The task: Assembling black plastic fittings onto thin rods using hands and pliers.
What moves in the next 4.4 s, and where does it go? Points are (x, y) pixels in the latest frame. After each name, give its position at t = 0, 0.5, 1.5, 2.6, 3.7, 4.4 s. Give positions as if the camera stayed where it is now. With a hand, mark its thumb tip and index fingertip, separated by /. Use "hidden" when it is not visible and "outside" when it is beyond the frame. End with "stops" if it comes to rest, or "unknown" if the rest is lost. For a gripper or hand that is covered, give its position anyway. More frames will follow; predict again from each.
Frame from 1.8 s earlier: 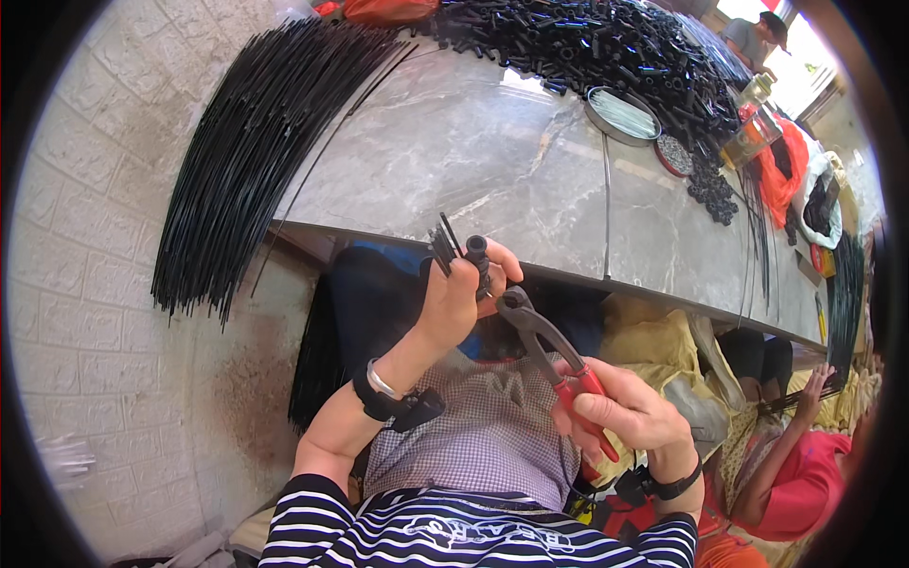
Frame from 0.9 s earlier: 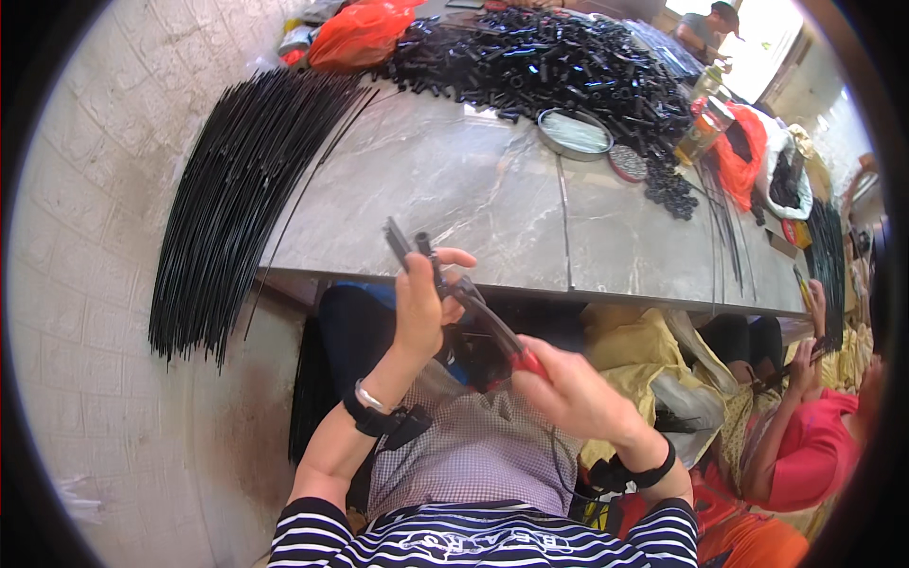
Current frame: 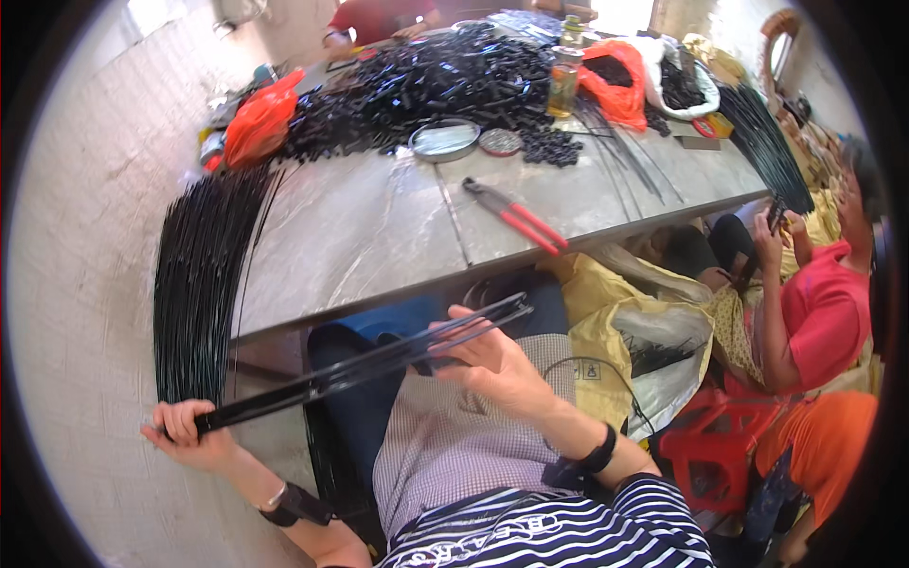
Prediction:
bundle of thin black rods: (362, 366) (384, 350) (429, 311) (435, 326) (429, 304) (415, 288)
left hand: (141, 425)/(160, 427) (162, 432)/(183, 437) (412, 250)/(405, 175) (406, 235)/(414, 209) (412, 265)/(403, 228) (408, 262)/(392, 233)
right hand: (465, 360)/(451, 312) (497, 294)/(475, 283) (419, 299)/(409, 306) (421, 300)/(415, 297) (493, 220)/(489, 211) (542, 188)/(544, 185)

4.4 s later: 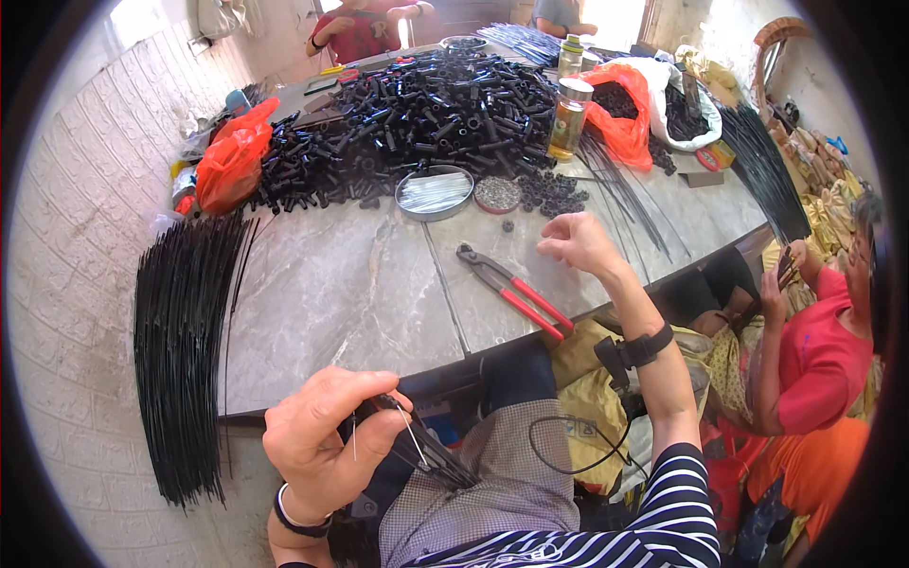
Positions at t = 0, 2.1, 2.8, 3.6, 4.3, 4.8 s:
bundle of thin black rods: (419, 443) (419, 461) (425, 468) (420, 460) (408, 481) (404, 478)
small black plastic cap fitting: (507, 226) (507, 226) (507, 226) (450, 385) (392, 358) (381, 345)
left hand: (407, 410)/(386, 378) (388, 417)/(366, 382) (393, 424)/(367, 387) (417, 378)/(389, 340) (387, 400)/(383, 345) (363, 384)/(359, 334)
right hand: (543, 243)/(545, 238) (579, 250)/(563, 244) (562, 250)/(560, 244) (466, 418)/(448, 370) (419, 400)/(385, 364) (384, 400)/(356, 364)

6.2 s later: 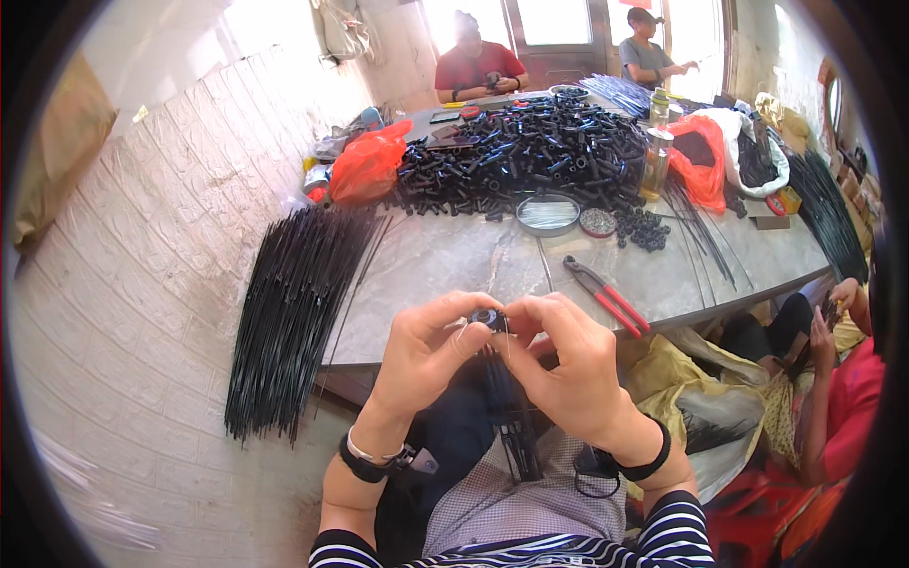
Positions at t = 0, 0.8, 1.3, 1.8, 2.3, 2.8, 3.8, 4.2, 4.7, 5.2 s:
bundle of thin black rods: (507, 398) (518, 396) (514, 402) (515, 415) (516, 420) (519, 414) (517, 413) (520, 406) stops
small black plastic cap fitting: (487, 318) (494, 317) (485, 315) (480, 314) (471, 323) (481, 321) (494, 309) (503, 310) (510, 308) (502, 309)
left hand: (487, 330)/(496, 305) (494, 327)/(511, 311) (487, 324)/(500, 303) (479, 320)/(498, 301) (456, 332)/(493, 306) (479, 337)/(497, 303) (492, 321)/(498, 283) (502, 335)/(498, 286) (521, 331)/(523, 295) (516, 324)/(517, 298)
right hand: (506, 337)/(512, 312) (513, 344)/(523, 324) (506, 345)/(515, 330) (497, 350)/(506, 336) (501, 347)/(512, 333) (504, 351)/(515, 336) (514, 333)/(518, 317) (509, 356)/(516, 317) (514, 352)/(521, 335) (506, 352)/(515, 340)

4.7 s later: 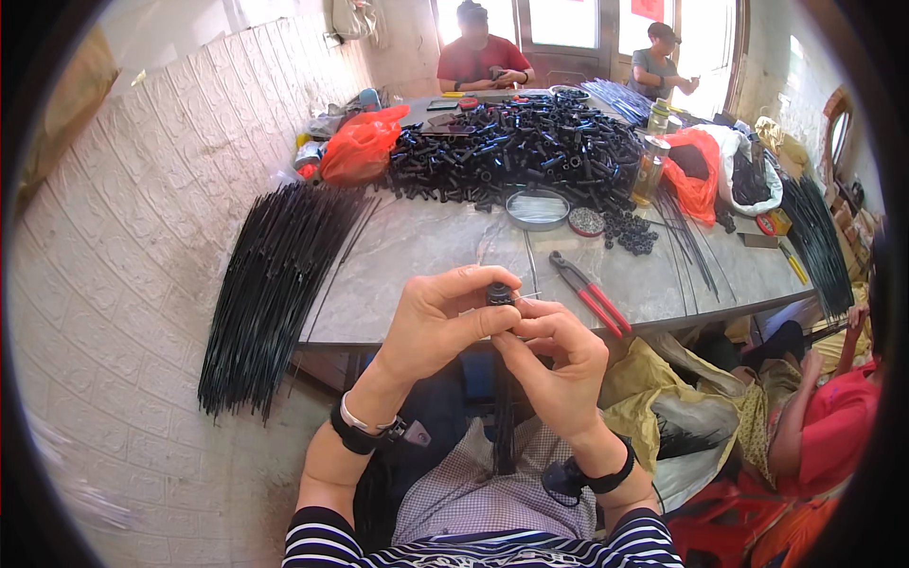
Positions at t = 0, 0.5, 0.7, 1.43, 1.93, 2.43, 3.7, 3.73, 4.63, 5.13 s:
red-handled pliers: (589, 293) (589, 293) (589, 293) (589, 293) (589, 293) (589, 293) (589, 293) (589, 293) (599, 275) (520, 387)
bundle of thin black rods: (504, 390) (498, 392) (497, 392) (493, 396) (483, 369) (490, 349) (512, 395) (513, 397) (461, 345) (467, 349)
small black plastic cap fitting: (498, 294) (491, 294) (490, 294) (485, 299) (468, 252) (484, 303) (512, 392) (513, 393) (459, 338) (463, 338)
left hand: (509, 317)/(514, 282) (504, 310)/(507, 284) (503, 312)/(506, 287) (493, 312)/(506, 288) (447, 252)/(514, 237) (465, 313)/(505, 266) (511, 401)/(530, 365) (512, 405)/(531, 370) (434, 323)/(478, 341) (449, 320)/(484, 332)
right hand: (500, 338)/(509, 322) (492, 337)/(502, 326) (494, 335)/(504, 327) (489, 330)/(507, 311) (470, 360)/(465, 368) (489, 355)/(517, 291) (532, 393)/(532, 407) (533, 396)/(531, 410) (600, 292)/(606, 275) (543, 411)/(532, 383)

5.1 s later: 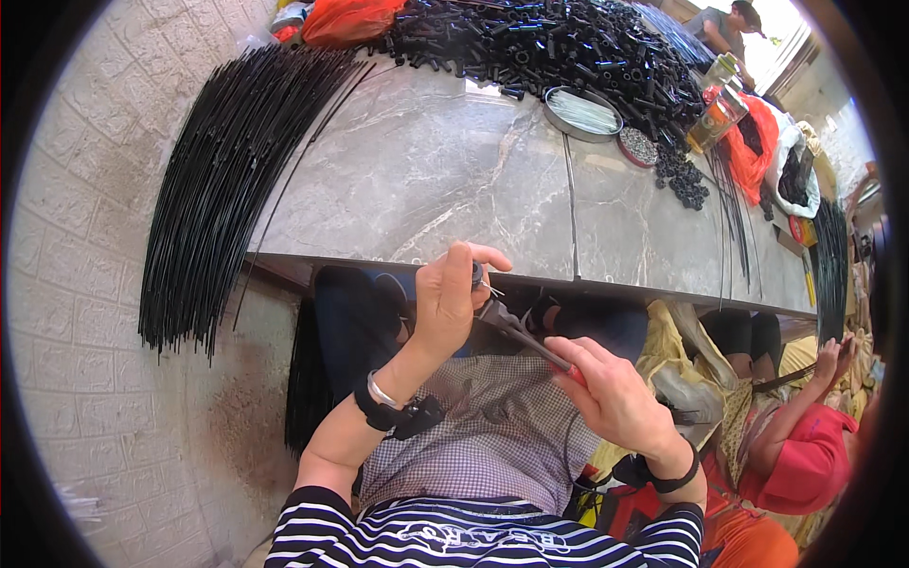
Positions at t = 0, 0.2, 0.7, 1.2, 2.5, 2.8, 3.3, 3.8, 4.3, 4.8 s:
red-handled pliers: (537, 345) (549, 339) (539, 366) (549, 371) (544, 376) (545, 378) (542, 362) (543, 361) (600, 236) (602, 237)
bundle of thin black rods: (479, 288) (483, 290) (496, 347) (505, 350) (505, 346) (503, 344) (501, 336) (498, 333) (467, 299) (480, 286)
small black plastic cap fitting: (476, 273) (482, 276) (495, 308) (503, 311) (504, 311) (504, 307) (500, 305) (496, 302) (467, 250) (482, 277)
left hand: (460, 245)/(504, 266) (460, 249)/(506, 270) (491, 280)/(515, 295) (495, 279)/(523, 308) (494, 278)/(521, 308) (493, 273)/(521, 307) (488, 270)/(521, 307) (480, 263)/(518, 300) (467, 263)/(487, 255) (479, 290)/(501, 283)
right hand: (561, 384)/(553, 345) (572, 366)/(569, 321) (535, 425)/(549, 393) (542, 411)/(564, 383) (542, 441)/(544, 421) (552, 433)/(562, 395) (551, 412)/(553, 362) (550, 403)/(554, 385) (598, 271)/(612, 243) (637, 156)/(633, 150)

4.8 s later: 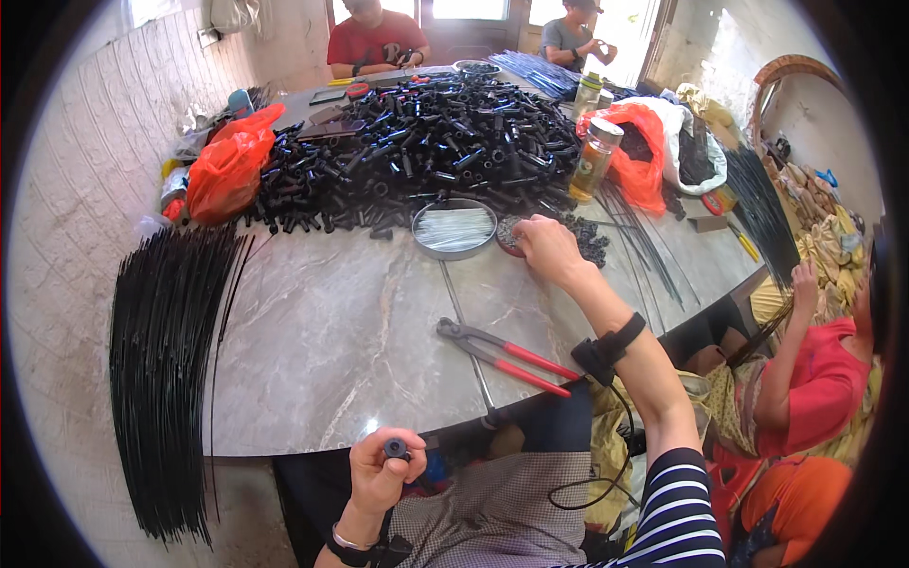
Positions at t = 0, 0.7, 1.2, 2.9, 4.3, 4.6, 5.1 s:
red-handled pliers: (504, 355) (504, 355) (504, 355) (504, 355) (504, 355) (499, 334) (479, 519)
bundle of thin black rods: (398, 457) (399, 465) (398, 463) (411, 486) (416, 488) (407, 487) (409, 480)
small black plastic cap fitting: (396, 449) (397, 458) (395, 456) (405, 475) (409, 477) (402, 469) (397, 463)
left hand: (395, 467)/(419, 442) (398, 474)/(419, 450) (397, 473)/(418, 448) (390, 496)/(422, 438) (391, 486)/(432, 450) (381, 457)/(416, 468) (370, 437)/(428, 453)
right hand: (522, 238)/(517, 232) (536, 211)/(530, 213) (531, 214)/(527, 219) (432, 471)/(418, 468) (461, 448)/(468, 406) (514, 356)/(521, 329) (515, 538)/(488, 525)

